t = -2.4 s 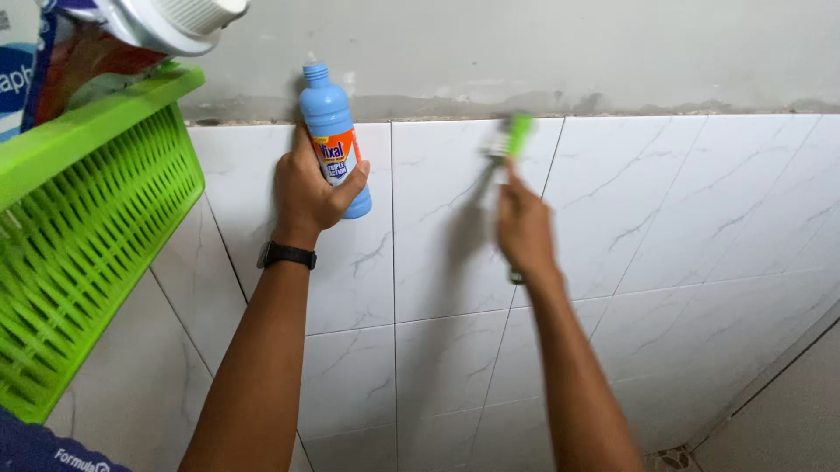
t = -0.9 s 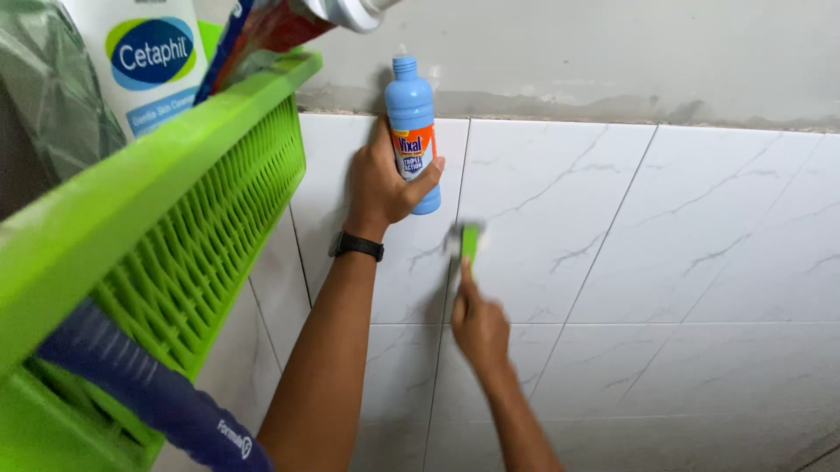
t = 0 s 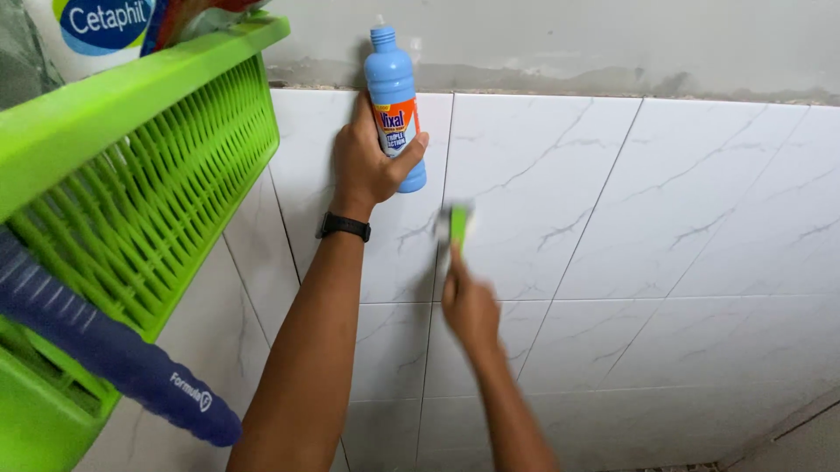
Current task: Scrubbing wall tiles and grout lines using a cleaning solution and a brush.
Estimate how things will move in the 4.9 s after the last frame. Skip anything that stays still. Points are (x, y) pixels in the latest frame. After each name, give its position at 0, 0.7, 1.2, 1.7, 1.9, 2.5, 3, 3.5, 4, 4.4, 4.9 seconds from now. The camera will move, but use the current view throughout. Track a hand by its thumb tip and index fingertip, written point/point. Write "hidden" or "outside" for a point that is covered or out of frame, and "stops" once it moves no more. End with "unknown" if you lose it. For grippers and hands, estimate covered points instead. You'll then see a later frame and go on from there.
blue Vixal cleaner bottle: (395, 110) (398, 116) (397, 130) (395, 129) (395, 127) (383, 122) (384, 134) (396, 156) (398, 160) (416, 237) (411, 252)
green scrub brush: (457, 241) (484, 297) (536, 171) (526, 231) (565, 143) (528, 248) (518, 272) (585, 126) (531, 284) (550, 236) (565, 173)
left hand: (427, 135)/(392, 96) (427, 139)/(396, 102) (427, 151)/(398, 116) (427, 153)/(399, 116) (424, 152)/(399, 117) (414, 140)/(386, 118) (412, 149)/(380, 116) (427, 170)/(396, 143) (428, 174)/(398, 144) (441, 252)/(414, 227) (431, 263)/(409, 233)
right hand: (451, 275)/(455, 242) (477, 331)/(484, 303) (526, 212)/(532, 177) (520, 261)/(525, 236) (549, 188)/(557, 150) (524, 275)/(528, 251) (513, 303)/(516, 276) (574, 166)/(582, 126) (527, 308)/(528, 292) (543, 271)/(549, 247) (551, 216)/(561, 183)

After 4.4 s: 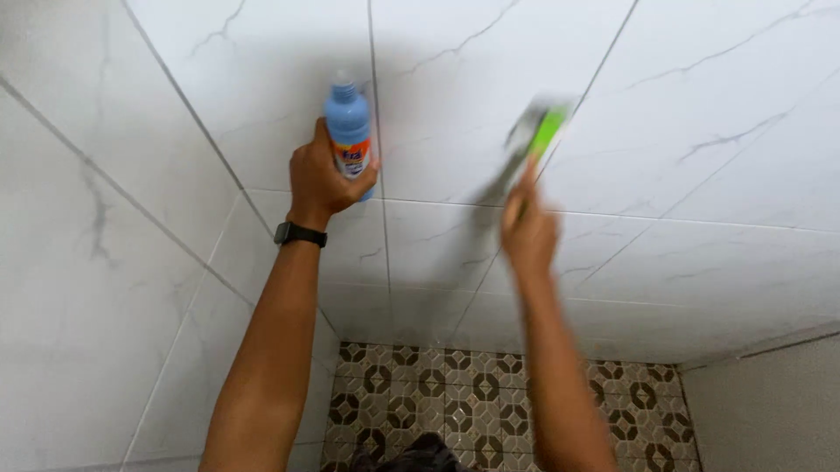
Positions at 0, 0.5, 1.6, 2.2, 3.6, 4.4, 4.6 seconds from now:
blue Vixal cleaner bottle: (350, 139) (344, 159) (345, 159) (373, 158) (350, 251) (352, 256) (360, 221)
green scrub brush: (537, 151) (559, 60) (461, 273) (446, 259) (417, 212) (380, 164) (371, 119)
left hand: (382, 161)/(349, 125) (370, 175)/(343, 133) (374, 180)/(351, 149) (397, 179)/(376, 145) (371, 267)/(364, 245) (358, 269)/(380, 251) (371, 234)/(382, 218)
right hand: (520, 195)/(533, 165) (529, 126)/(549, 77) (457, 295)/(449, 318) (442, 284)/(438, 301) (414, 238)/(406, 273) (374, 199)/(362, 224) (385, 173)/(360, 209)

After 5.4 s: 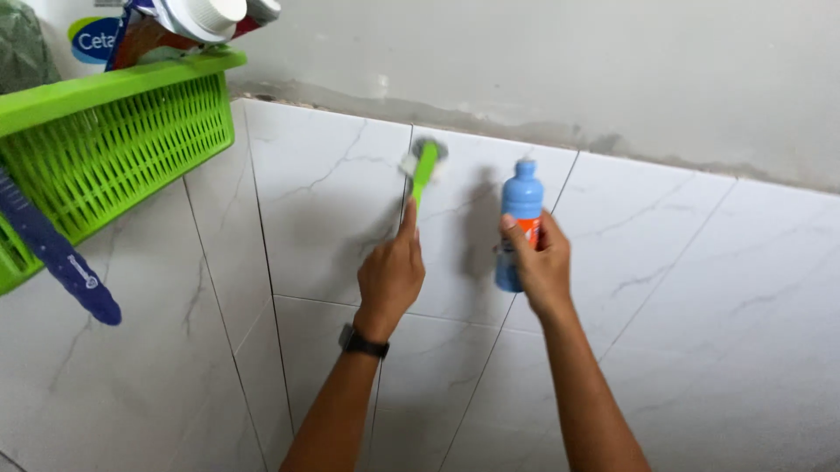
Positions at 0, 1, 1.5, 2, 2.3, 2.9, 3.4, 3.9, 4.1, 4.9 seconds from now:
blue Vixal cleaner bottle: (520, 226) (543, 124) (601, 136) (621, 160) (615, 170) (617, 161) (614, 164) (611, 167) (609, 166) (605, 171)
green scrub brush: (419, 185) (423, 253) (456, 198) (460, 146) (449, 273) (445, 252) (421, 170) (440, 142) (429, 219) (420, 278)
left hand: (419, 237)/(409, 199) (430, 292)/(413, 265) (459, 246)/(445, 213) (458, 251)/(443, 216) (456, 307)/(440, 275) (453, 298)/(436, 266) (436, 295)/(419, 262) (441, 201)/(424, 157) (433, 260)/(416, 225) (430, 316)/(413, 283)
right hand: (506, 219)/(508, 217) (535, 131)/(531, 134) (596, 156)/(606, 134) (598, 177)/(630, 139) (599, 182)/(627, 145) (596, 178)/(632, 151) (593, 182)/(631, 151) (592, 184)/(634, 150) (590, 184)/(632, 152) (588, 185)/(630, 158)

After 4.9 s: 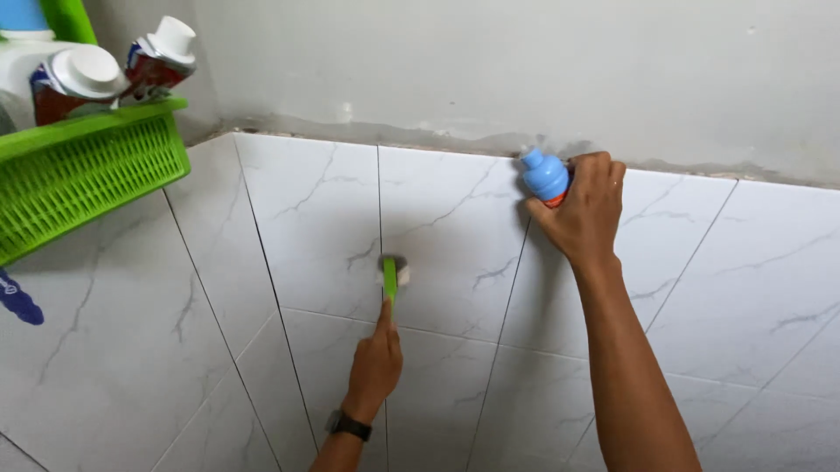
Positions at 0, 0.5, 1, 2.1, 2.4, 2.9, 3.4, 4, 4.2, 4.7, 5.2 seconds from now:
green scrub brush: (390, 290) (389, 235) (389, 193) (434, 174) (433, 274) (445, 211) (464, 181) (477, 183) (480, 219) (508, 184) (514, 208)
left hand: (397, 326)/(383, 294) (392, 276)/(379, 244) (391, 239)/(379, 203) (437, 225)/(423, 185) (435, 313)/(422, 277) (445, 257)/(434, 220) (468, 232)/(455, 193) (479, 238)/(467, 198) (484, 265)/(471, 228) (514, 234)/(501, 195) (519, 259)/(504, 217)

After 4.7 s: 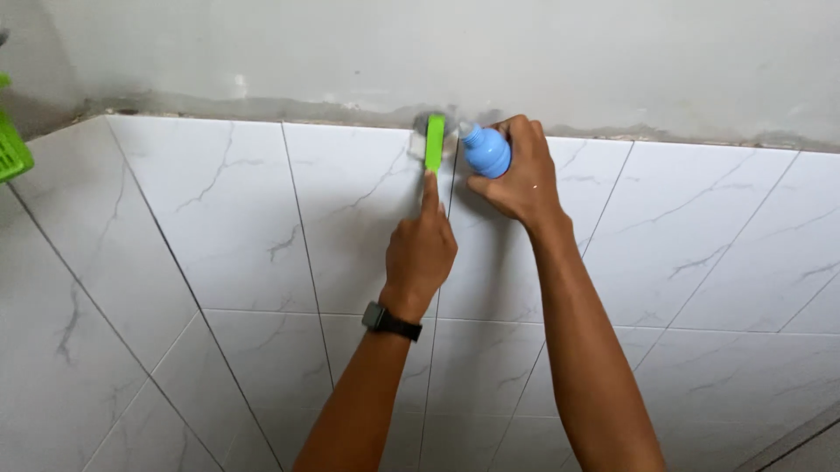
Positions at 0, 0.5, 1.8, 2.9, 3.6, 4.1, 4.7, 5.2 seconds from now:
blue Vixal cleaner bottle: (491, 155) (487, 148) (481, 147) (482, 149) (484, 151) (478, 148) (413, 119) (405, 119)
green scrub brush: (433, 157) (443, 182) (408, 161) (392, 205) (320, 156) (312, 240) (339, 235) (320, 219)
left hand: (445, 210)/(428, 169) (453, 234)/(433, 192) (423, 221)/(400, 182) (403, 251)/(381, 210) (343, 218)/(322, 178) (327, 290)/(309, 252) (300, 266)/(333, 238) (294, 258)/(315, 223)
right hand: (477, 175)/(500, 139) (473, 166)/(498, 139) (474, 162)/(498, 134) (472, 167)/(496, 139) (470, 167)/(496, 140) (470, 167)/(491, 142) (401, 123)/(375, 105) (386, 125)/(374, 126)

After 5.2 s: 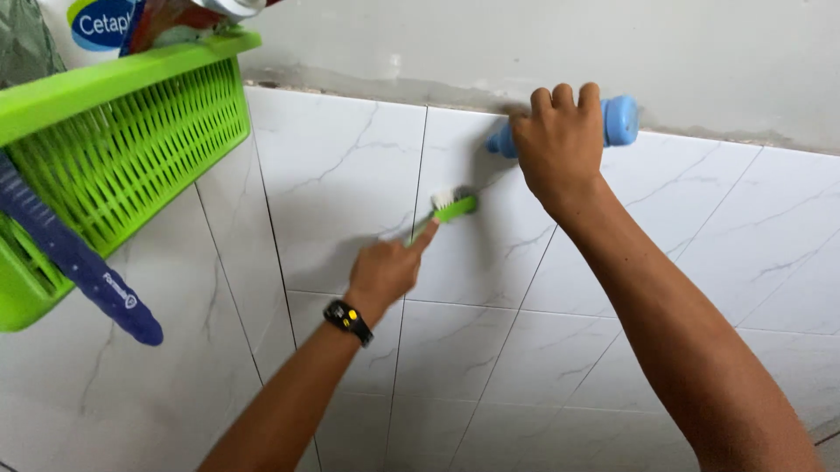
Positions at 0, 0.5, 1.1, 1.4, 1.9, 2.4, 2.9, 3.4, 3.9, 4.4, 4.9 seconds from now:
blue Vixal cleaner bottle: (567, 130) (537, 283) (504, 321) (494, 328) (495, 321) (500, 319) (508, 325) (500, 341) (492, 340) (466, 369) (440, 379)
green scrub brush: (440, 216) (470, 205) (457, 187) (460, 239) (464, 223) (470, 206) (423, 260) (426, 211) (437, 158) (416, 288) (435, 298)
left hand: (411, 252)/(433, 220) (468, 257)/(460, 214) (464, 239)/(447, 198) (469, 284)/(450, 246) (471, 274)/(451, 233) (475, 255)/(459, 214) (435, 302)/(416, 268) (440, 259)/(416, 222) (448, 218)/(427, 176) (429, 327)/(408, 294) (432, 331)/(429, 305)
right hand: (545, 134)/(534, 133) (522, 272)/(537, 255) (491, 313)/(493, 297) (482, 314)/(482, 307) (486, 306)/(485, 302) (490, 302)/(488, 295) (499, 309)/(495, 301) (491, 327)/(488, 318) (483, 328)/(481, 319) (459, 352)/(460, 346) (434, 353)/(436, 337)

